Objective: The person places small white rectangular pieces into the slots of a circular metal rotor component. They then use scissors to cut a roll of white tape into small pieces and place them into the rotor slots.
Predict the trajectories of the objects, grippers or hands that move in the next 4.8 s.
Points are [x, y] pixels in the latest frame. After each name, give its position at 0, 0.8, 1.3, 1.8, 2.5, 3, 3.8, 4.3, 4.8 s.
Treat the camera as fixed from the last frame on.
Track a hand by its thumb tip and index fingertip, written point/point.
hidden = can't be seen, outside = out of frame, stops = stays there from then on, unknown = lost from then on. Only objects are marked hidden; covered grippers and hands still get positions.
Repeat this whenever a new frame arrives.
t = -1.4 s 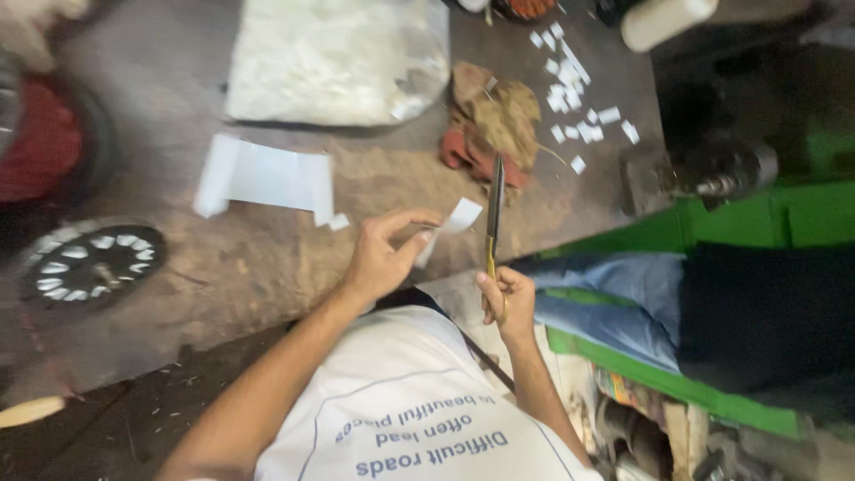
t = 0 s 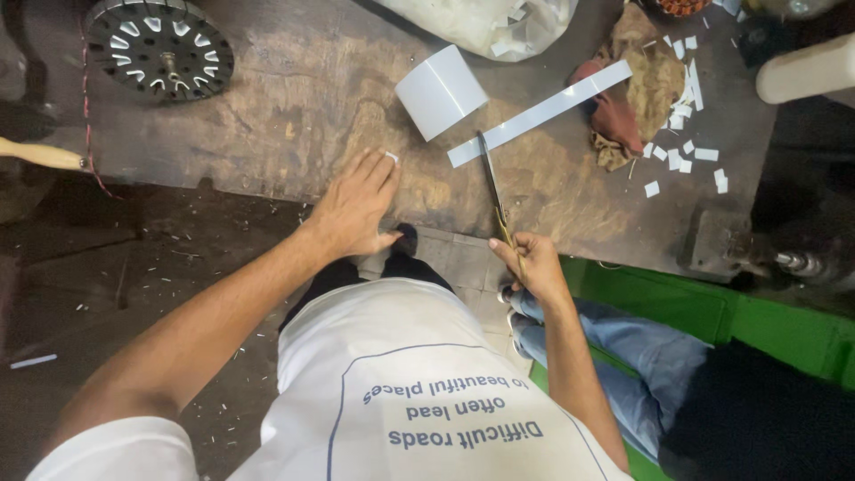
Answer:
gold-handled scissors: [500, 214] [466, 255] [454, 258] [452, 263] [457, 263] [459, 261] [458, 285] [448, 280] [490, 203]
long white tape strip: [540, 114] [482, 150] [462, 156] [461, 178] [452, 157] [454, 160] [450, 165] [451, 169] [397, 150]
small white rectangular piece: [391, 158] [390, 197] [390, 218] [391, 220] [392, 224] [389, 216] [389, 215] [391, 218] hidden
left hand: [390, 229]/[393, 166] [400, 246]/[411, 203] [389, 224]/[383, 212] [395, 237]/[391, 204] [395, 229]/[387, 217] [394, 220]/[387, 211] [393, 221]/[386, 212] [394, 222]/[389, 214] [372, 210]/[367, 200]
right hand: [492, 244]/[507, 262] [474, 277]/[486, 298] [462, 287]/[477, 300] [464, 288]/[479, 305] [468, 292]/[480, 305] [469, 292]/[478, 304] [478, 314]/[484, 325] [456, 318]/[471, 321] [498, 242]/[508, 237]

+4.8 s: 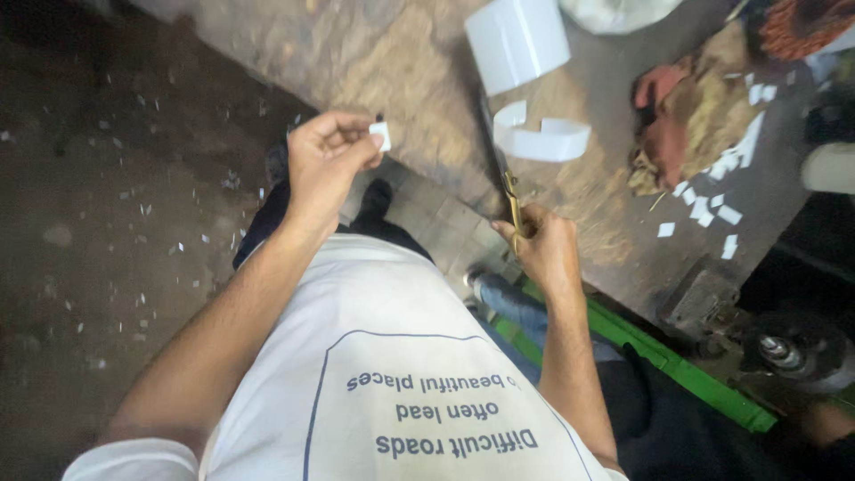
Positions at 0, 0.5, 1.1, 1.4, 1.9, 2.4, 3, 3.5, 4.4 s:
gold-handled scissors: [508, 180] [558, 156] stops
small white rectangular piece: [381, 135] [386, 133] [368, 62] outside outside outside outside outside outside
left hand: [377, 139]/[374, 125] [377, 130]/[386, 112] outside outside outside outside outside outside outside
right hand: [502, 228]/[514, 226] [477, 171]/[509, 134] [376, 62]/[389, 43] outside outside outside outside outside outside

